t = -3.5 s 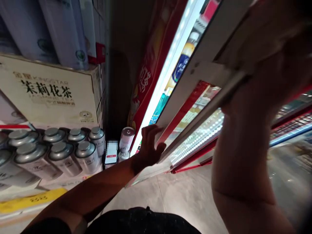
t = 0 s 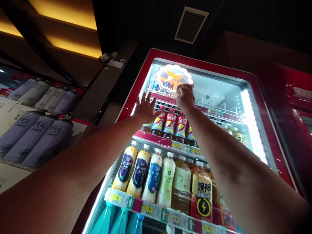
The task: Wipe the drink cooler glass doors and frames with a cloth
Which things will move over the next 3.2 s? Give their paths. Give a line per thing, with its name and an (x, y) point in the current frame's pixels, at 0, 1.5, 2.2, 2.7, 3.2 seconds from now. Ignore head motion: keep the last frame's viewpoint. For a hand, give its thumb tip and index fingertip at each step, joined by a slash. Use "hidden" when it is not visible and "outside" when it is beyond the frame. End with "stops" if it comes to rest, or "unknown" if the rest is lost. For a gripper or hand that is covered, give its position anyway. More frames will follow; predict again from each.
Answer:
brownish cleaning cloth: (185, 88) (176, 85) (205, 93) (231, 99) (247, 104)
left hand: (162, 110)/(155, 97) (162, 113)/(155, 98) (166, 111)/(159, 101) (180, 108)/(169, 95) (179, 111)/(170, 100)
right hand: (176, 93)/(173, 88) (172, 92)/(168, 86) (200, 98)/(197, 92) (222, 103)/(219, 97) (241, 108)/(235, 104)

